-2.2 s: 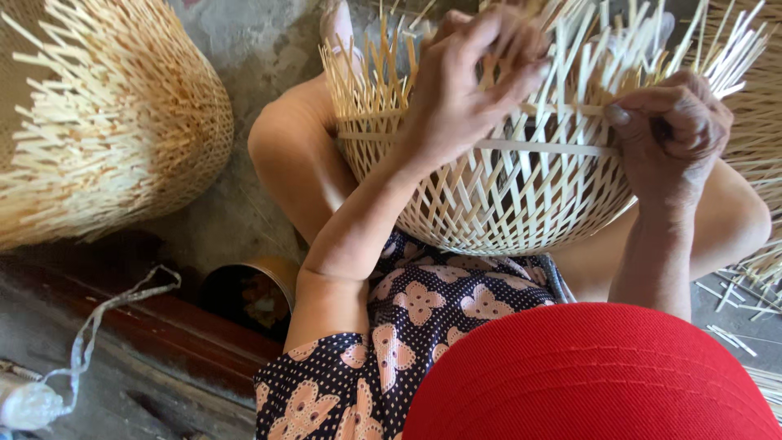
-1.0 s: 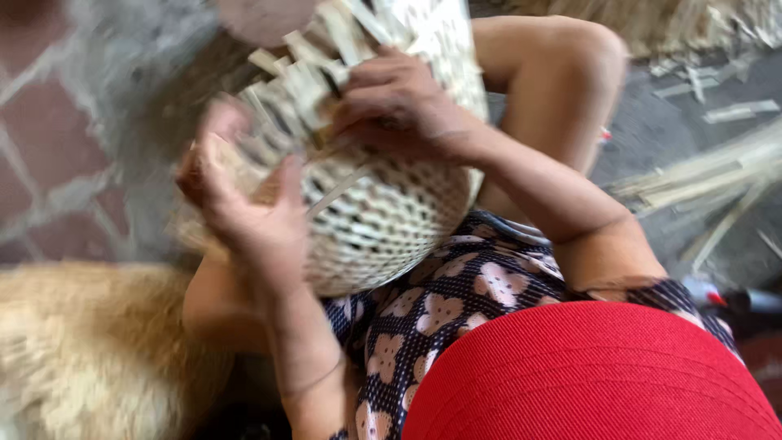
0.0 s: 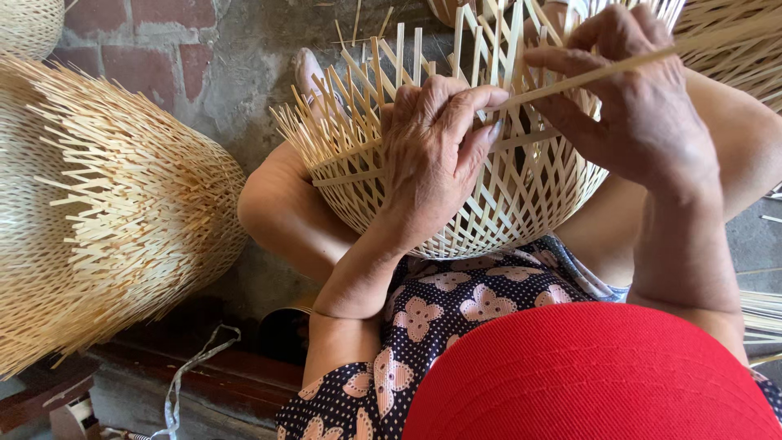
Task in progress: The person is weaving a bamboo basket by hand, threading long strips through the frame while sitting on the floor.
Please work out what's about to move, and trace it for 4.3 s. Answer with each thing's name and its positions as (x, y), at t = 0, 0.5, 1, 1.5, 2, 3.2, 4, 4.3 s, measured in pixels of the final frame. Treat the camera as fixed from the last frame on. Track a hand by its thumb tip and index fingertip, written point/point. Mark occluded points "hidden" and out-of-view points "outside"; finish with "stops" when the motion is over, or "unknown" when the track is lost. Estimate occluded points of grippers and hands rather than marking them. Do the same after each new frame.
open-weave bamboo basket: (483, 141) (468, 142) (467, 142) (461, 144) (462, 144) (457, 145) (471, 146) (472, 143)
long flat bamboo strip: (635, 62) (633, 79) (628, 89) (616, 92) (615, 95) (617, 101) (590, 50) (620, 39)
left hand: (497, 128)/(495, 97) (495, 124)/(492, 94) (494, 127)/(491, 99) (498, 131)/(491, 103) (495, 125)/(487, 102) (505, 115)/(482, 104) (492, 103)/(480, 95) (503, 82)/(481, 71)
right hand: (551, 101)/(543, 68) (529, 92)/(545, 66) (528, 90)/(533, 64) (541, 87)/(547, 50) (505, 104)/(518, 70) (518, 103)/(540, 82) (584, 50)/(598, 42) (568, 59)/(570, 59)

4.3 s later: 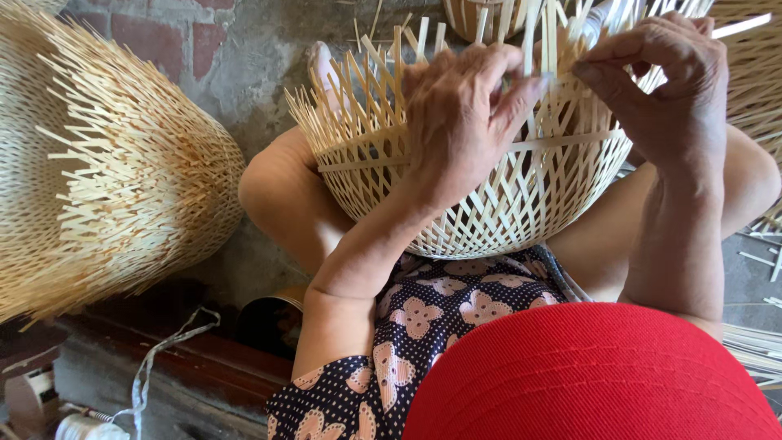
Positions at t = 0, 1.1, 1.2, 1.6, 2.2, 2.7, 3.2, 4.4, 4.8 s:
open-weave bamboo basket: (491, 141) (510, 128) (513, 130) (514, 126) (505, 129) (504, 130) (499, 131) (504, 133) (511, 131)
long flat bamboo strip: (641, 56) (599, 85) (592, 94) (560, 107) stops
left hand: (530, 83)/(510, 71) (537, 68)/(513, 69) (533, 69)/(506, 48) (577, 245)/(550, 144) (584, 251)/(545, 136) (581, 257)/(547, 135) (570, 246)/(530, 137) (515, 71)/(496, 75) (553, 56)/(533, 57)
right hand: (590, 70)/(593, 70) (565, 116)/(582, 94) (572, 106)/(591, 82) (590, 90)/(599, 78) (588, 89)/(592, 77) (580, 89)/(590, 80) (580, 90)/(589, 84) stops

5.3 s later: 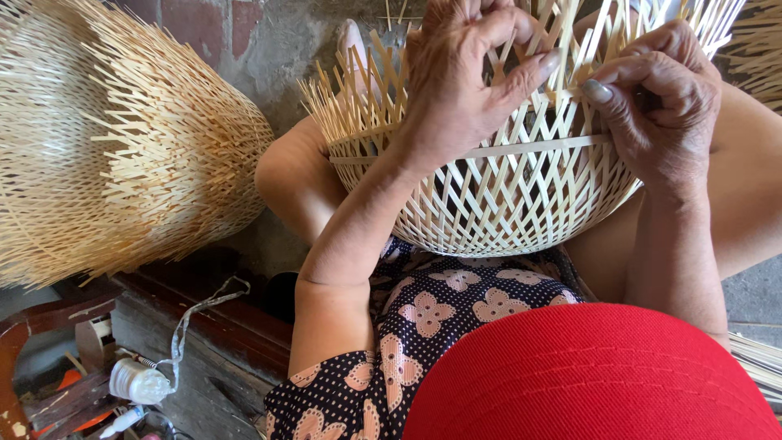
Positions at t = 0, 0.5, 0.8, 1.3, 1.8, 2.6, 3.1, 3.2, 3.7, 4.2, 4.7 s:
open-weave bamboo basket: (507, 134) (492, 134) (485, 133) (502, 129) (478, 133) (516, 131) (465, 147) (478, 149) (471, 151) (464, 151) (456, 151)
long flat bamboo strip: (584, 93) (584, 93) (587, 93) (671, 71) (671, 71) (671, 71) (720, 74) (724, 75) (725, 92) (715, 107) (702, 111)
left hand: (558, 61)/(528, 50) (545, 149)/(513, 67) (536, 150)/(516, 81) (355, 113)/(295, 73) (322, 128)/(346, 117) (374, 147)/(342, 119) (486, 156)/(472, 116) (487, 156)/(469, 117) (486, 157)/(469, 117) (489, 157)/(473, 121) (470, 146)/(473, 120)
right hand: (585, 88)/(597, 85) (582, 90)/(594, 86) (576, 89)/(592, 81) (711, 72)/(704, 49) (697, 65)/(676, 48) (720, 78)/(689, 49) (651, 66)/(665, 49) (577, 102)/(578, 80) (534, 111)/(559, 100) (499, 129)/(511, 85) (519, 111)/(519, 86)

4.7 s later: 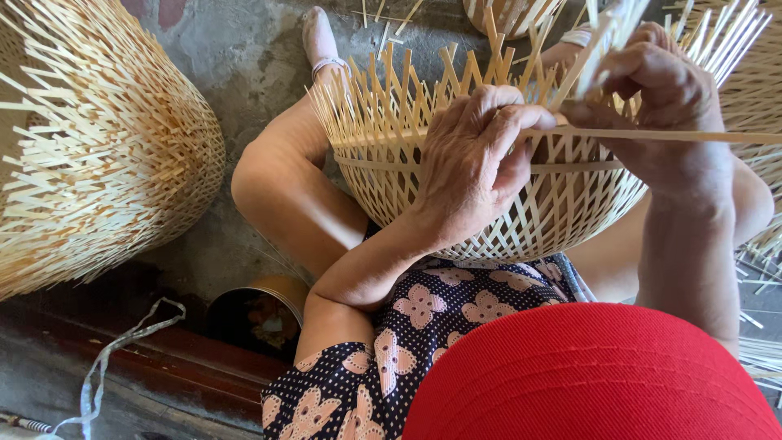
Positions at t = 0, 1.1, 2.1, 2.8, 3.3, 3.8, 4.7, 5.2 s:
open-weave bamboo basket: (507, 149) (509, 151) (516, 149) (519, 147) (515, 147) (525, 138) (527, 138) (520, 143)
long flat bamboo strip: (660, 134) (667, 74) (601, 107) (628, 109) (641, 98) (668, 83) (668, 83) (620, 107)
left hand: (516, 146)/(540, 117) (538, 132)/(533, 112) (556, 120)/(539, 98) (557, 89)/(537, 99) (559, 93)/(541, 89) (555, 89)/(532, 94) (557, 78)/(531, 87) (541, 99)/(536, 84)
right hand: (580, 113)/(589, 89) (558, 124)/(581, 119) (606, 118)/(612, 114) (597, 122)/(615, 115) (550, 150)/(552, 135) (563, 196)/(581, 194) (547, 179)/(555, 176) (604, 113)/(614, 104)

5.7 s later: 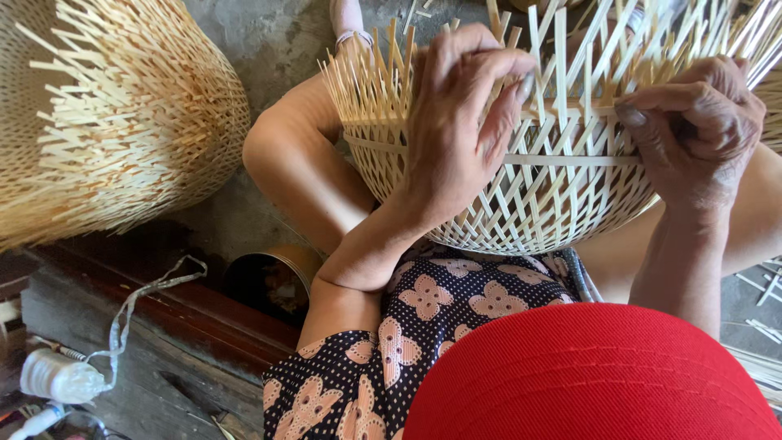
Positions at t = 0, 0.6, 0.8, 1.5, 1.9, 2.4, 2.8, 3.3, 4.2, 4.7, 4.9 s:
open-weave bamboo basket: (519, 141) (527, 135) (529, 133) (534, 132) (535, 128) (537, 128) (540, 131) (540, 131) (517, 122) (528, 127) (527, 128)
long flat bamboo strip: (611, 111) (614, 106) (617, 101) (617, 100) (616, 98) (618, 98) (615, 100) (620, 96) (628, 75) (700, 83) (655, 72)
left hand: (525, 76)/(520, 54) (541, 62)/(536, 54) (542, 63)/outside (564, 68)/(559, 40) (561, 77)/(551, 44) (559, 61)/(562, 23) (586, 70)/outside (588, 144)/(593, 81) (526, 138)/(528, 75) (538, 126)/(547, 90) (530, 118)/(543, 90)
right hand: (623, 108)/(631, 106) (616, 104)/(628, 104) (614, 101)/(628, 101) (605, 103)/(621, 100) (605, 103)/(621, 100) (607, 104)/(623, 101) (598, 108)/(617, 102) (606, 108)/(619, 99) (653, 96)/(665, 87) (614, 105)/(635, 84) (606, 102)/(627, 75)

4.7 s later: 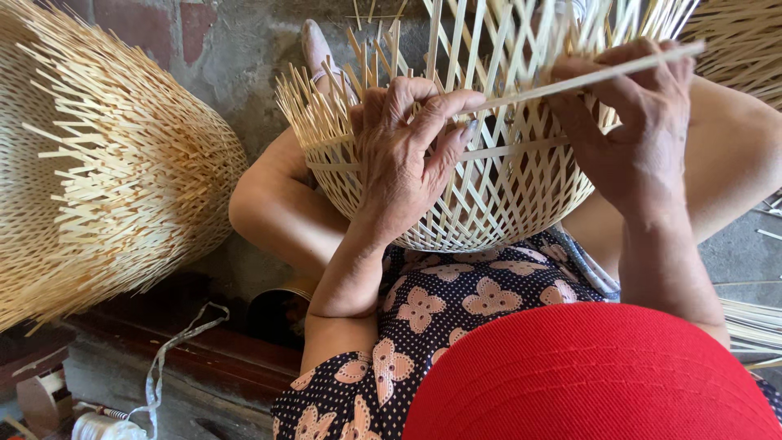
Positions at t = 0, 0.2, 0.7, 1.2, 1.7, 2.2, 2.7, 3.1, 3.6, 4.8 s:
open-weave bamboo basket: (470, 134) (471, 135) (463, 137) (461, 141) (454, 144) (459, 147) (457, 144) (451, 144) (459, 140) (477, 126)
long flat bamboo strip: (586, 79) (546, 74) (599, 82) (608, 92) (594, 95) (597, 99) (598, 104) (543, 116) (615, 91) (557, 83)
left hand: (478, 133)/(475, 99) (471, 126)/(471, 100) (472, 127)/(467, 99) (476, 125)/(475, 98) (476, 126)/(471, 104) (480, 131)/(473, 103) (476, 130)/(471, 102) (488, 121)/(472, 110) (484, 118)/(465, 111) (512, 66)/(479, 73)
right hand: (550, 98)/(564, 75) (544, 95)/(556, 66) (538, 96)/(550, 64) (534, 98)/(552, 70) (531, 99)/(545, 78) (506, 117)/(517, 77) (490, 122)/(507, 93) (495, 90)/(511, 86) (542, 109)/(572, 92) (570, 82)/(575, 78)

